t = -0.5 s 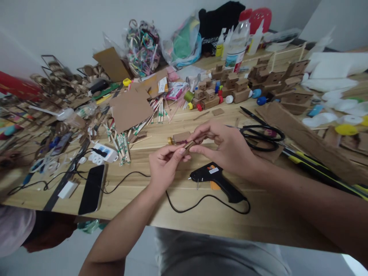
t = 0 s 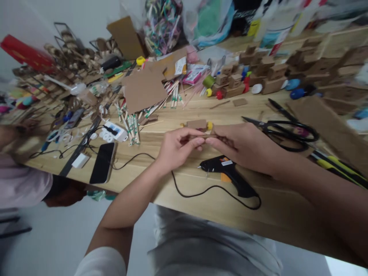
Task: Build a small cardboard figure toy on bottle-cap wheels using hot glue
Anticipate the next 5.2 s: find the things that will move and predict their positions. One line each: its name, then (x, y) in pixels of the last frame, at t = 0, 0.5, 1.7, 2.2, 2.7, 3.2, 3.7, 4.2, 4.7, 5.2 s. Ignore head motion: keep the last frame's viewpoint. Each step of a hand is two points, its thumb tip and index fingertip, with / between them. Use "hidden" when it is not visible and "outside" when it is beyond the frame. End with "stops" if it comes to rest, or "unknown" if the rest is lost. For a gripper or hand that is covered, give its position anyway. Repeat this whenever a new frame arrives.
small cardboard piece with magenta patch: hidden hidden (205, 131) (203, 131) (199, 132) (199, 134) (201, 133) (200, 133) (200, 131) (200, 139)
small plain cardboard piece: (206, 136) (194, 138) (187, 147) (204, 145) (204, 145) (204, 145) (204, 145) (204, 145) (204, 145) hidden
left hand: (214, 140)/(205, 140) (207, 138)/(193, 153) (188, 146)/(177, 154) (207, 135)/(197, 131) (202, 134)/(192, 134) (204, 126)/(195, 134) (209, 134)/(193, 134) (211, 135)/(197, 137) (212, 133)/(198, 141) (206, 127)/(193, 138)
right hand: (204, 142)/(212, 149) (193, 137)/(217, 149) (200, 136)/(203, 143) (201, 136)/(205, 135) (200, 134)/(205, 134) (200, 137)/(206, 137) (201, 132)/(202, 133) (200, 135)/(206, 141) (199, 135)/(213, 144) (208, 137)/(199, 144)

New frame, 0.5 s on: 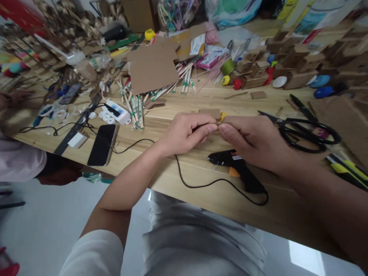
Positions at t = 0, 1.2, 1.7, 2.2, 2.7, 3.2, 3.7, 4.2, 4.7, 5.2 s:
small cardboard piece with magenta patch: hidden (217, 121) (217, 120) (214, 120) (213, 123) (215, 122) (214, 122) (215, 120) (214, 128) (217, 130)
small plain cardboard piece: (219, 123) (197, 136) (224, 134) (224, 134) (224, 134) (224, 134) (224, 134) (224, 134) hidden hidden
left hand: (228, 127)/(207, 142) (196, 135)/(183, 143) (226, 123)/(211, 119) (219, 122)/(206, 121) (227, 112)/(210, 122) (229, 123)/(206, 122) (232, 123)/(211, 126) (238, 121)/(211, 130) (230, 113)/(206, 126) (237, 120)/(212, 132)
right hand: (212, 124)/(235, 140) (212, 126)/(213, 133) (217, 125)/(220, 125) (218, 122)/(223, 123) (217, 125)/(223, 126) (216, 120)/(218, 121) (216, 123)/(221, 131) (214, 123)/(228, 135) (226, 126)/(212, 134) (225, 128)/(212, 133)

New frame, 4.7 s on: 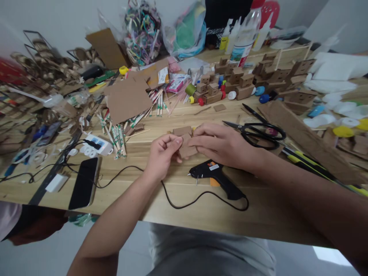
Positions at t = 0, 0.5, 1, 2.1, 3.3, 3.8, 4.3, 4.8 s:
left hand: (190, 135)/(179, 146) (196, 140)/(185, 150) (194, 139)/(184, 150) (190, 142)/(188, 150) (197, 154)/(190, 165) (193, 152)/(180, 168) (186, 147)/(179, 165) (186, 141)/(183, 152)
right hand: (193, 144)/(185, 152) (194, 145)/(186, 151) (192, 148)/(185, 150) (184, 145)/(195, 146) (190, 150)/(201, 161) (186, 151)/(204, 160) (182, 146)/(198, 159) (186, 142)/(193, 150)

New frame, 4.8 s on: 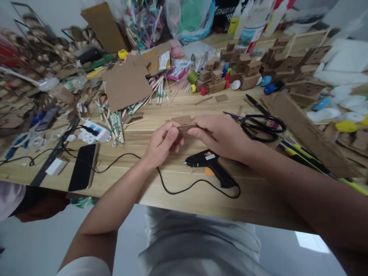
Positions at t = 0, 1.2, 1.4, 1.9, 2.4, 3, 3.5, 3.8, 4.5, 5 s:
small cardboard piece with magenta patch: (186, 127) (184, 130) (189, 128) (184, 128) (184, 126) (193, 123) (194, 120) (193, 125) (189, 129) (188, 129)
small plain cardboard piece: hidden hidden (184, 139) (184, 139) (184, 139) (171, 141) (180, 131) (183, 131) (179, 130) (178, 127)
left hand: (183, 127)/(180, 140) (189, 131)/(182, 125) (189, 134)/(181, 123) (187, 130)/(174, 126) (188, 132)/(175, 129) (167, 151)/(173, 143) (181, 134)/(174, 131) (183, 133)/(175, 129) (181, 130)/(178, 128) (178, 126)/(176, 122)
right hand: (184, 130)/(191, 139) (184, 131)/(188, 130) (188, 125)/(185, 124) (187, 132)/(182, 130) (186, 130)/(179, 130) (194, 123)/(192, 127) (194, 120)/(195, 123) (194, 123)/(194, 129) (195, 127)/(188, 134) (192, 128)/(185, 133)

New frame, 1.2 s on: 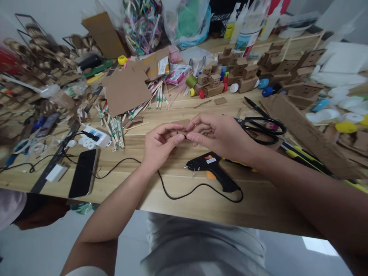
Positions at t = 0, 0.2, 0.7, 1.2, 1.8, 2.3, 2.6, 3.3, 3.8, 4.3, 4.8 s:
small cardboard piece with magenta patch: (185, 134) (189, 133) (184, 132) (185, 130) (193, 127) (194, 124) (193, 130) (189, 133) (188, 133) (183, 134) (184, 136)
small plain cardboard piece: hidden (185, 144) (185, 144) (185, 144) (172, 145) (180, 136) (183, 136) (180, 135) (178, 132) (175, 131) (178, 135)
left hand: (189, 135)/(182, 129) (189, 138)/(182, 128) (187, 134)/(174, 131) (189, 136)/(175, 133) (168, 155)/(174, 147) (182, 138)/(174, 135) (183, 137)/(175, 133) (181, 134)/(178, 132) (178, 130)/(177, 126) (177, 131)/(173, 128) (182, 130)/(174, 129)
right hand: (185, 136)/(188, 135) (188, 130)/(185, 129) (187, 136)/(183, 134) (187, 134)/(179, 134) (194, 127)/(193, 131) (194, 124)/(195, 127) (194, 127)/(194, 133) (195, 131)/(188, 139) (192, 133)/(186, 137) (189, 137)/(169, 137) (183, 141)/(177, 142)

